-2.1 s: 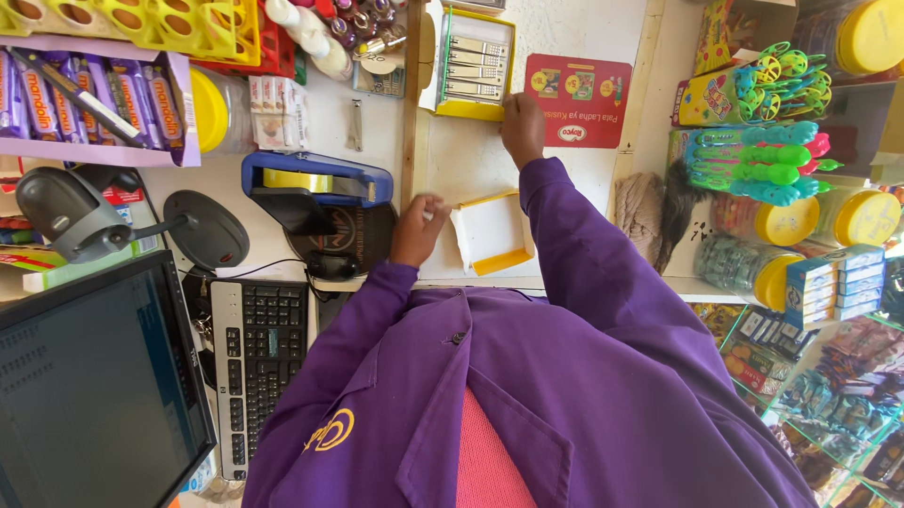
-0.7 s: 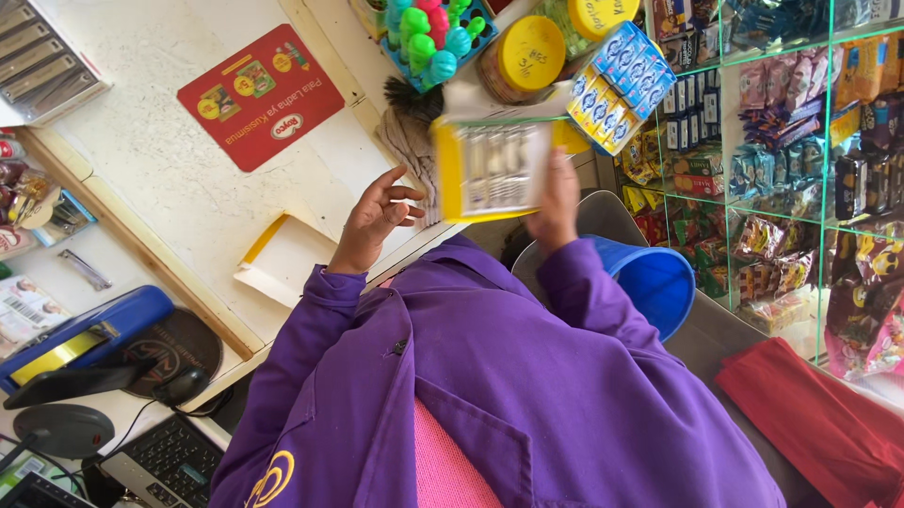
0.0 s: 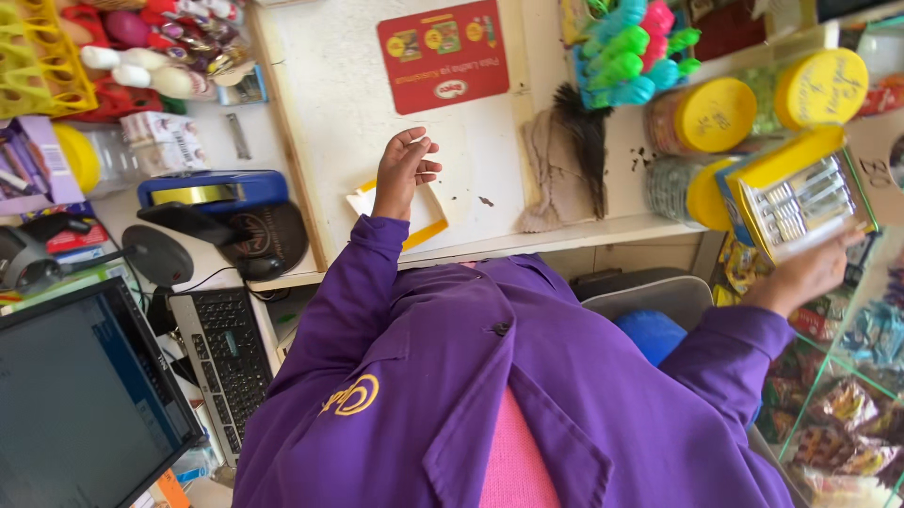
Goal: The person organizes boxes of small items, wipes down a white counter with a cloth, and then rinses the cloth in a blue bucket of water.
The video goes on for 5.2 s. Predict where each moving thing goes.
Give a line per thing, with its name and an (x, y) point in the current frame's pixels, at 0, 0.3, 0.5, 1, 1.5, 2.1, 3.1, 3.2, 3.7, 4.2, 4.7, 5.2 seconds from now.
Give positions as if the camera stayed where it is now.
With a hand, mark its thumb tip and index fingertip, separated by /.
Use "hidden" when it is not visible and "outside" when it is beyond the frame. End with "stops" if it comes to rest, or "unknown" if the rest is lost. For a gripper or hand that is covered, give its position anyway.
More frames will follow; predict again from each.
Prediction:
white box of nail clippers: outside outside outside outside (351, 95) (343, 86) (353, 105) stops
black hair duster brush: (583, 138) (583, 138) (583, 138) (532, 136) (376, 101) (396, 109) (492, 88) stops
clear plastic tray of nail clippers: outside outside outside outside (355, 95) (348, 88) (354, 106) (355, 107) (360, 104) (357, 105) (375, 122) (361, 196)
left hand: (425, 147)/(425, 139) (342, 79)/(346, 89) (291, 20)/(285, 37) outside/(274, 4) (322, 135)/(320, 128) (303, 124)/(309, 127) (350, 128)/(348, 97) (338, 116)/(349, 83) (353, 138)/(352, 80) (352, 139)/(349, 73) (334, 150)/(324, 132) (305, 185)/(341, 169)
right hand: (859, 237)/(843, 238) (859, 257)/outside (611, 183)/(616, 194) (537, 187)/(553, 188) (397, 150)/(400, 118) (427, 171)/(432, 143) (431, 145)/(432, 141) (410, 145)/(410, 142) (368, 145)/(385, 116) (363, 119)/(370, 121) (407, 141)/(412, 118) (363, 106)/(365, 106)

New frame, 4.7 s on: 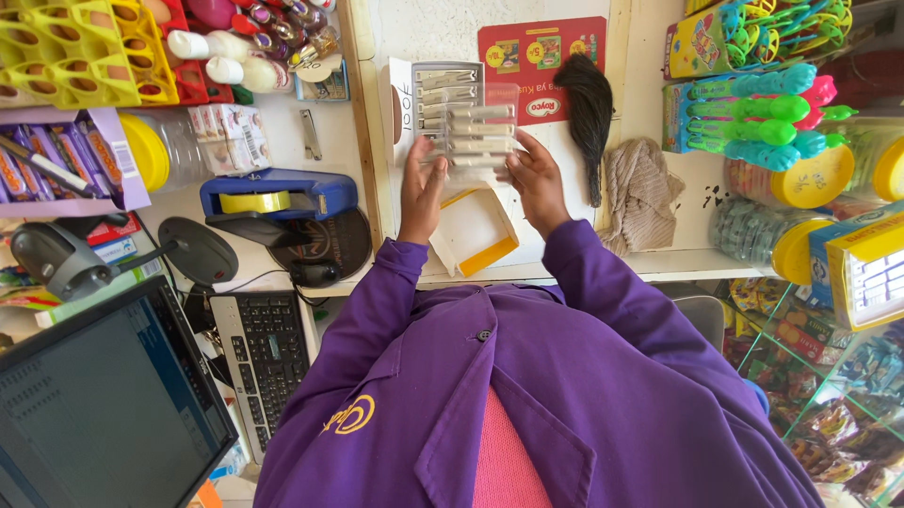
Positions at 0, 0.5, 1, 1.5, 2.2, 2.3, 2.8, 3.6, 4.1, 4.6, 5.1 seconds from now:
clear plastic tray of nail clippers: (470, 133) (442, 210) (443, 195) (445, 191) (447, 191) (450, 192) (451, 194) (446, 198) (448, 202) (447, 203) (446, 191)
silver nail clipper: hidden (437, 79) (433, 79) (444, 96) (442, 176) (444, 174) (443, 176) (420, 176) (431, 176) (434, 177) (438, 159)
left hand: (442, 167)/(423, 142) (396, 198)/(432, 182) (405, 189)/(432, 172) (405, 186)/(431, 172) (411, 184)/(429, 180) (411, 183)/(427, 173) (412, 184)/(425, 174) (411, 189)/(432, 176) (426, 188)/(437, 185) (420, 185)/(434, 184) (396, 184)/(431, 169)
right hand: (509, 161)/(514, 134) (473, 120)/(473, 120) (468, 75)/(466, 78) (475, 111)/(478, 104) (468, 176)/(458, 166) (483, 178)/(469, 164) (506, 147)/(515, 134) (414, 186)/(405, 173) (431, 192)/(427, 176) (443, 187)/(446, 175) (452, 169)/(452, 155)

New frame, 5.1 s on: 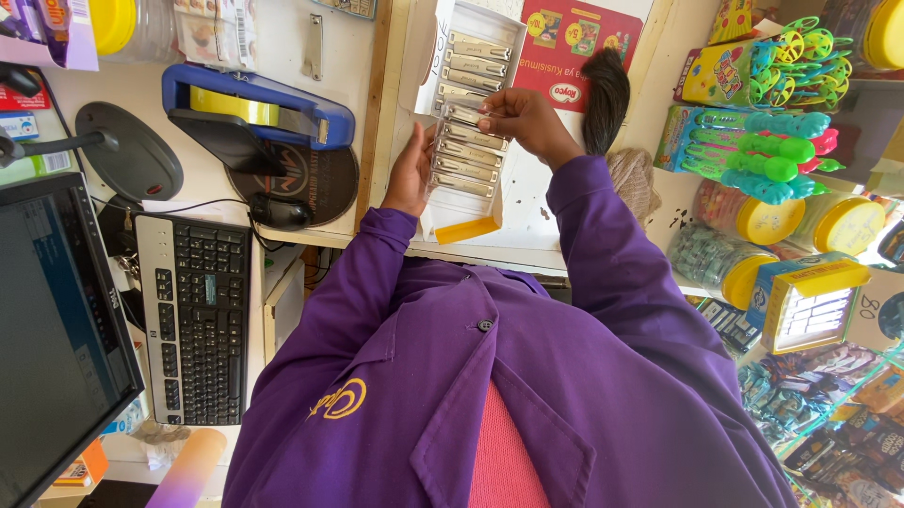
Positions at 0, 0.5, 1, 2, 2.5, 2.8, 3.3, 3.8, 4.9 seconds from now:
clear plastic tray of nail clippers: (468, 154) (456, 162) (453, 170) (438, 170) (436, 163) (444, 159) (444, 156) (446, 167) (493, 181)
silver nail clipper: (466, 117) (488, 143) (489, 153) (471, 156) (471, 148) (477, 144) (478, 141) hidden hidden
silver nail clipper: (479, 48) (479, 48) (479, 48) (479, 48) (471, 44) (475, 46) (471, 51) hidden (532, 174)
left hand: (419, 131)/(457, 126) (366, 138)/(444, 135) (364, 138)/(446, 140) (398, 140)/(446, 132) (399, 133)/(444, 124) (400, 123)/(444, 108) (398, 123)/(445, 111) (415, 123)/(468, 118) (457, 146)/(510, 146)
right hand: (478, 131)/(481, 117) (484, 127)/(478, 133) (476, 143)/(479, 143) (489, 61)/(491, 42) (501, 57)/(493, 43) (516, 50)/(501, 47) (472, 72)/(478, 43) (451, 183)/(452, 179) (443, 244)/(445, 199)

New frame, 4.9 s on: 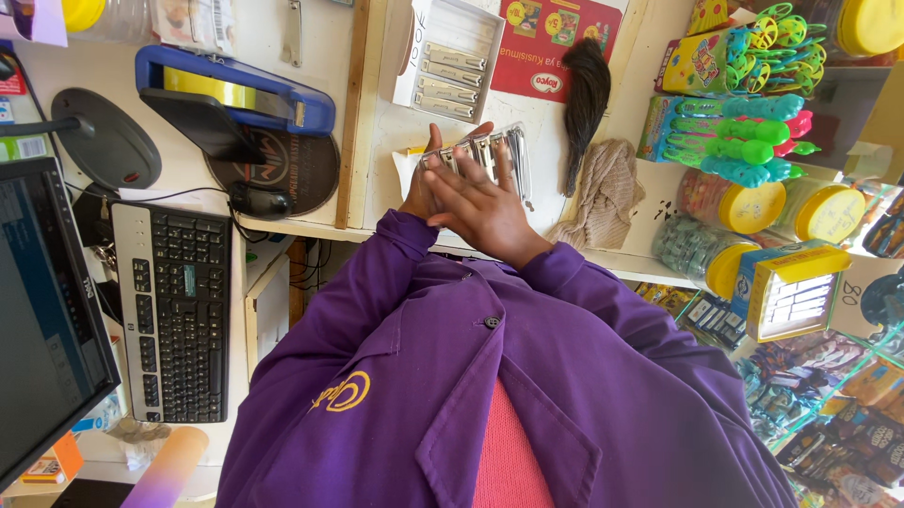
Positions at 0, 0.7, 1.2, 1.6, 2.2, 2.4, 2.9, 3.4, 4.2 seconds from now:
clear plastic tray of nail clippers: (476, 167) (462, 177) (461, 171) (461, 171) (462, 177) (464, 178) (458, 179) (457, 176) (469, 71)
left hand: (441, 133)/(494, 134) (425, 134)/(479, 128) (426, 127)/(482, 119) (423, 130)/(479, 121) (421, 134)/(479, 127) (426, 135)/(482, 130) (416, 138)/(474, 132) (418, 131)/(479, 127) (405, 102)/(448, 95)
right hand: (425, 227)/(426, 181) (500, 155)/(512, 137) (505, 151)/(515, 136) (506, 154)/(519, 136) (504, 153)/(506, 130) (508, 152)/(513, 131) (501, 155)/(510, 133) (495, 148)/(498, 144) (503, 35)/(500, 26)

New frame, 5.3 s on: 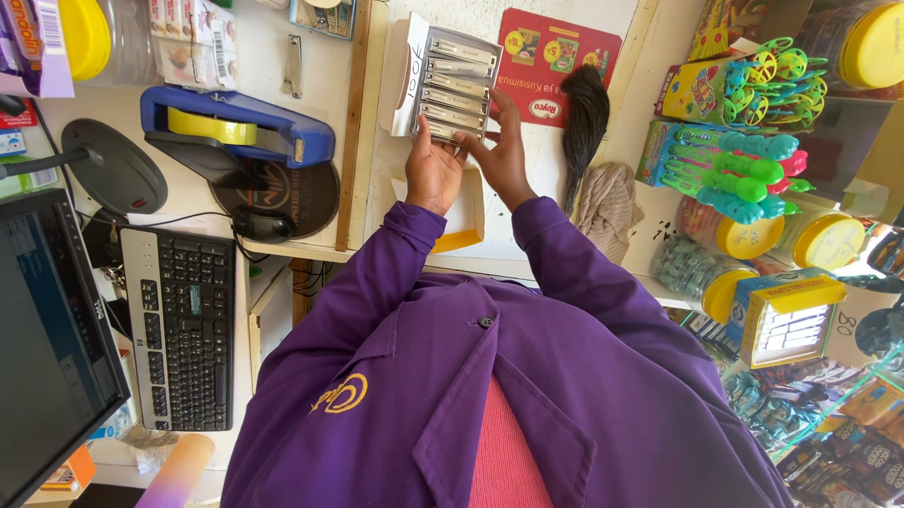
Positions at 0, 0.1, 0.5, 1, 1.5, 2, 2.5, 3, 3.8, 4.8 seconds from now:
left hand: (419, 121)/(445, 106) (421, 121)/(445, 108) (412, 133)/(441, 119) (423, 165)/(421, 158) (432, 161)/(413, 132) (427, 161)/(410, 132) (428, 161)/(407, 132) (433, 166)/(423, 142) (450, 166)/(442, 129) (448, 169)/(441, 130)
right hand: (457, 138)/(491, 93) (454, 138)/(491, 89) (455, 147)/(463, 132) (444, 148)/(455, 140) (423, 142)/(429, 127) (424, 135)/(431, 123) (424, 135)/(437, 125) (427, 141)/(437, 134) (453, 56)/(458, 59) (448, 39)/(476, 23)

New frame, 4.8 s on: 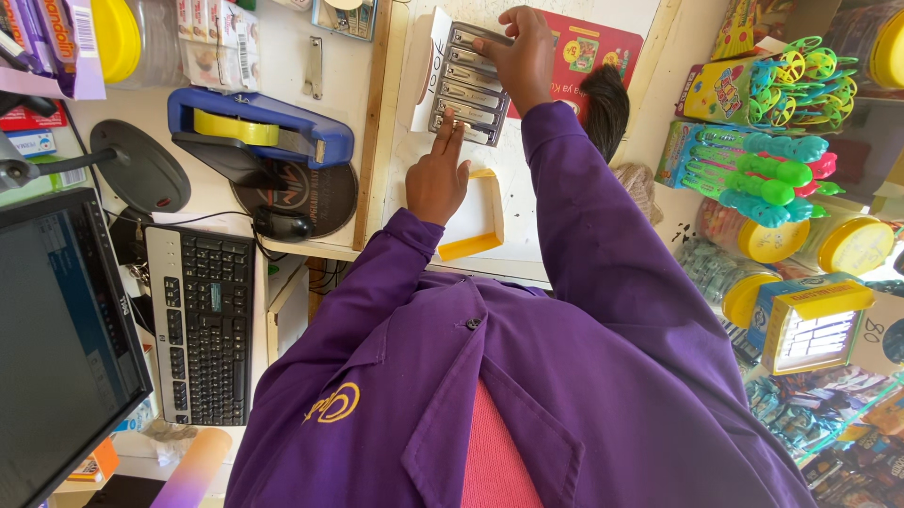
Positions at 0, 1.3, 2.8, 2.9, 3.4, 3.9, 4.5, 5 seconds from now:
black hair duster brush: (606, 113) (606, 113) (606, 113) (606, 113) (606, 113) (606, 113) (599, 122) (589, 127)
clear plastic tray of nail clippers: (473, 85) (466, 81) (478, 88) (478, 88) (488, 94) stops
left hand: (466, 170)/(460, 131) (466, 167)/(463, 127) (450, 166)/(450, 153) (434, 153)/(408, 139) (448, 133)/(426, 122) (449, 127)/(434, 119) (480, 109)/(437, 100) (470, 100)/(431, 98)
right hand: (470, 41)/(498, 24) (462, 65)/(449, 43) (535, 80)/(545, 81) (554, 131)/(567, 124) (486, 150)/(492, 148) (526, 141)/(538, 136) (594, 190)/(609, 184) (586, 200)/(606, 194)

